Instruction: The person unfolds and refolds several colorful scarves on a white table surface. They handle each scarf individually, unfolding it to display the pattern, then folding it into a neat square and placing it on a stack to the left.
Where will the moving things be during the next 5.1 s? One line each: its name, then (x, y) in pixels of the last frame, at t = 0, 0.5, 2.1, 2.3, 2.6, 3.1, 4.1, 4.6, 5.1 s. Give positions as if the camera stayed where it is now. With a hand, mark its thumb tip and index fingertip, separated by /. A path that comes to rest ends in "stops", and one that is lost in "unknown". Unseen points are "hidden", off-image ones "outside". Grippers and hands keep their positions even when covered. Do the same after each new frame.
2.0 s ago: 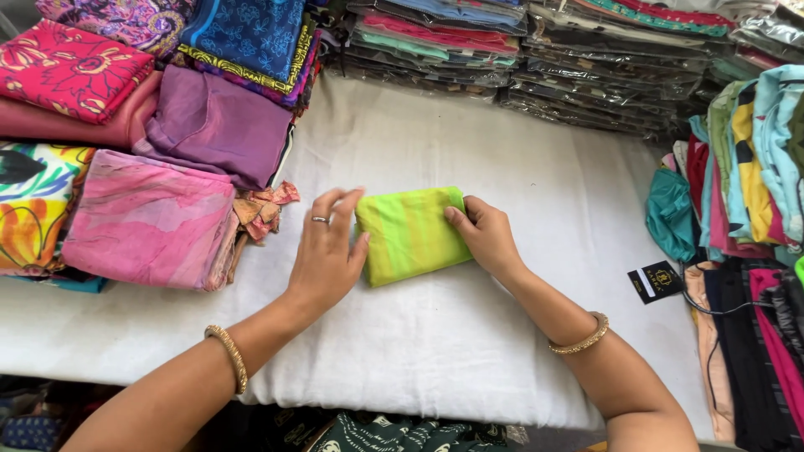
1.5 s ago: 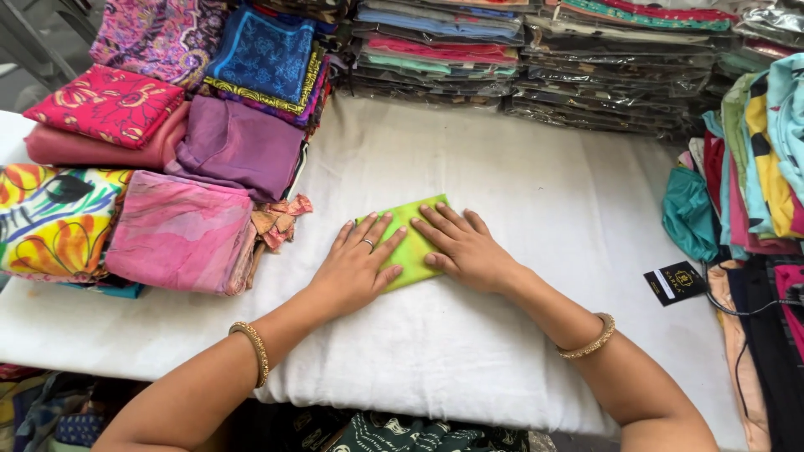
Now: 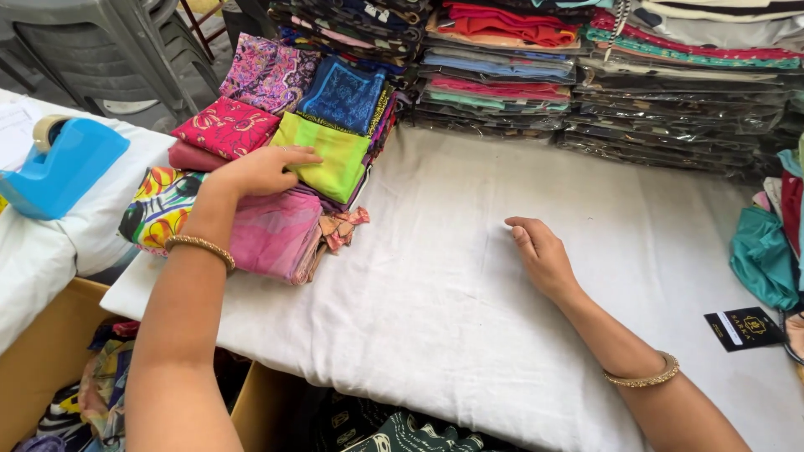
yellow dotted scarf: hidden hidden hidden hidden (230, 295) (348, 255) (458, 127) (417, 187) (468, 242)
blue patterned scarf: hidden hidden hidden hidden (596, 235) (662, 209) (564, 243) stops
salmon paisley scarf: hidden hidden hidden hidden (631, 283) (646, 250) (668, 203) stops
bunch of assorted scarves: (98, 395) (98, 395) hidden hidden (509, 186) outside (661, 323) (679, 305) (679, 305)
left hand: (292, 175)/(320, 160) (344, 178)/(336, 142) unknown
right hand: (514, 226)/(507, 222) (509, 230)/(504, 227) (509, 237)/(503, 228) (502, 226)/(496, 215) (626, 258)/(627, 153) outside (613, 392)/(565, 313) (578, 259)/(598, 178) (519, 186)/(525, 178)

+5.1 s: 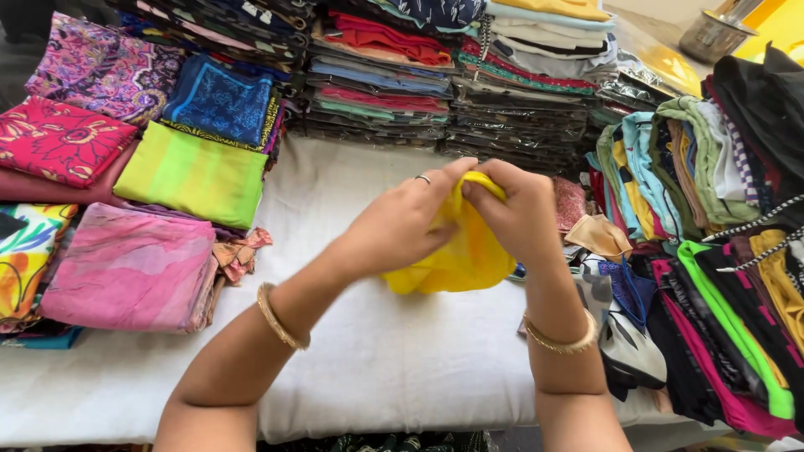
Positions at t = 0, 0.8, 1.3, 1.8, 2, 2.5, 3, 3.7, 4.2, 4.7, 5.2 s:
yellow dotted scarf: (459, 245) (495, 290) (390, 255) (390, 255) (390, 255) (424, 228) (421, 259) (408, 263) (401, 270) (410, 249) (328, 230)
left hand: (449, 217)/(462, 168) (407, 255)/(433, 240) (345, 151)/(348, 122) (409, 187)/(415, 148) (375, 174)/(377, 163) (355, 171)/(353, 157) (314, 246)/(326, 248) (396, 274)/(387, 233) (338, 234)/(337, 222) (339, 266)/(352, 264) (409, 319)/(403, 275)
right hand: (470, 188)/(474, 180) (552, 285)/(561, 258) (491, 172)/(502, 146) (463, 208)/(457, 191) (456, 200)/(456, 184) (467, 185)/(474, 177) (471, 285)/(467, 273) (406, 276)/(407, 240) (464, 251)/(466, 238) (492, 288)/(480, 274) (387, 240)/(375, 232)

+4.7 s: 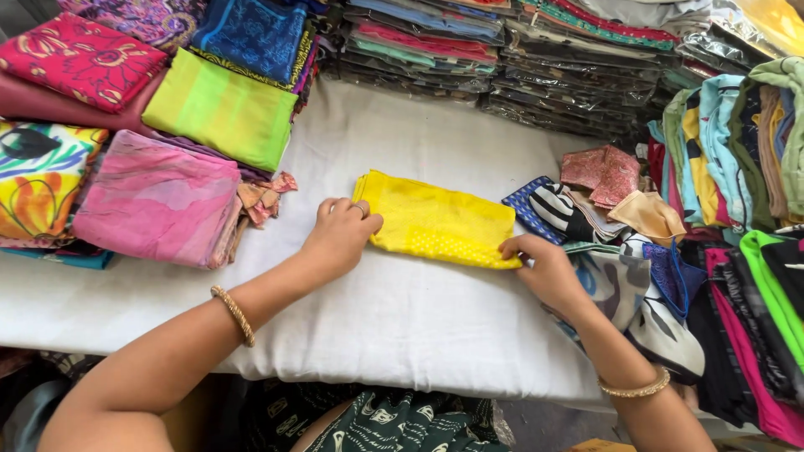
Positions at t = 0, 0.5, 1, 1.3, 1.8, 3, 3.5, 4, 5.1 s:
yellow dotted scarf: (437, 221) (354, 194) (322, 181) (356, 197) (419, 212) outside (290, 17) (279, 24) (263, 9)
left hand: (360, 229)/(374, 228) (429, 290)/(426, 244) (442, 295)/(421, 258) (420, 273)/(423, 250) (426, 244)/(400, 215) (261, 27)/outside (249, 31)/outside (302, 37)/(287, 7) (430, 225)/(424, 191)
right hand: (519, 265)/(508, 250) (412, 207)/(401, 197) (369, 213)/(349, 204) (430, 163)/(424, 148) (406, 193)/(407, 193) (405, 192)/(406, 171) (406, 192)/(406, 171) (407, 192)/(406, 171) (485, 216)/(494, 191)

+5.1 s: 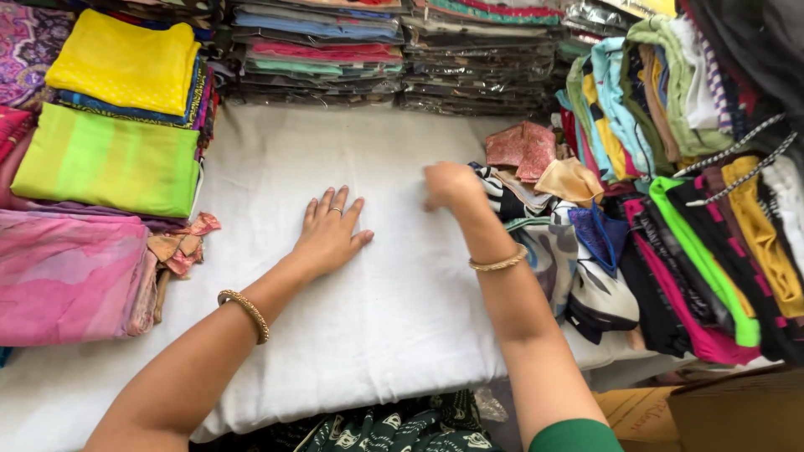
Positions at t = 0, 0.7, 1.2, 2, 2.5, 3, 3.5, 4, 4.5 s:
blue patterned scarf: hidden (516, 135) (382, 118) (388, 182) (329, 227) (311, 221) (187, 199) outside outside
left hand: (371, 232)/(359, 199) (405, 229)/(393, 175) (399, 151)/(405, 144) (384, 142)/(395, 132) (330, 124)/(327, 95) (331, 250)/(336, 245) (141, 147)/(155, 136) outside outside
right hand: (425, 210)/(430, 184) (536, 93)/(536, 74) (411, 154)/(409, 119) (414, 147)/(410, 120) (421, 159)/(427, 173) (479, 137)/(475, 114) (484, 144)/(481, 114) (472, 138)/(476, 111) (472, 140)/(473, 113)

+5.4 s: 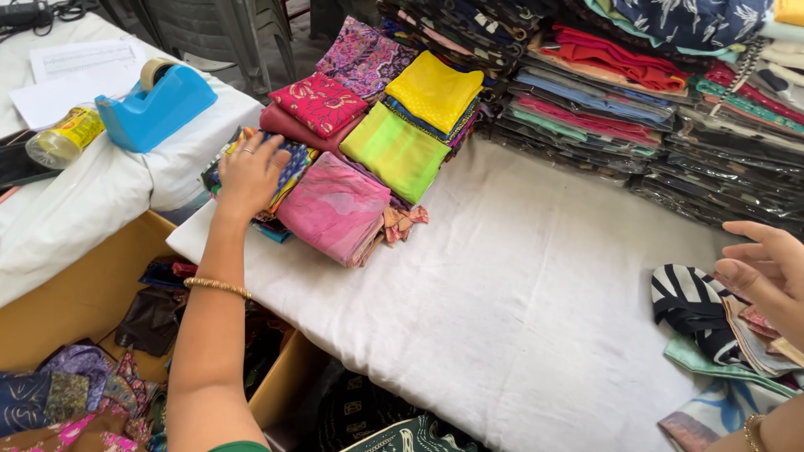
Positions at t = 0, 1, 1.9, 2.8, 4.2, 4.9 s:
blue patterned scarf: (276, 163) hidden (322, 174) stops
salmon paisley scarf: (792, 298) (792, 298) (583, 274) (625, 222) (571, 254) (566, 257)
left hand: (291, 159)/(285, 140) outside (627, 240)/(648, 241) (551, 157)/(558, 156) (540, 194)/(537, 200) (556, 254)/(559, 220)
right hand: (721, 260)/(734, 228) outside (681, 241)/(674, 219) (785, 243)/(792, 222) (611, 239)/(604, 227) (587, 252)/(604, 236)

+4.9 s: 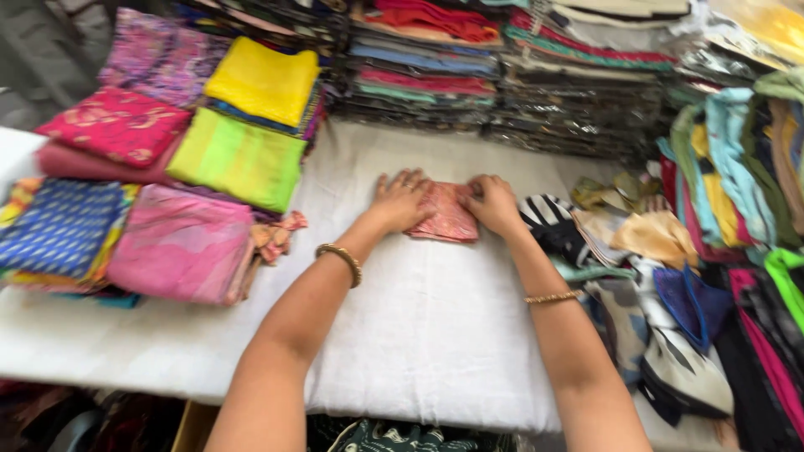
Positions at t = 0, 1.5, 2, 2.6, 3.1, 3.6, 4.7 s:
salmon paisley scarf: (442, 211) (181, 35) (174, 44) (180, 42) (195, 56) stops
grey and cream scarf: (599, 234) (599, 234) (599, 234) (599, 234) (599, 234) hidden (440, 226)
left hand: (435, 211)/(429, 178) (184, 38)/(139, 14) (176, 67)/(130, 33) (209, 61)/(187, 40) (426, 134)/(423, 109) (454, 221)/(456, 194) (442, 197)/(463, 173)
right hand: (460, 199)/(470, 181) (453, 205)/(448, 184) (454, 207)/(451, 187) (453, 208)/(450, 184) (454, 198)/(453, 176) (600, 234)/(612, 224) (470, 215)/(470, 192)

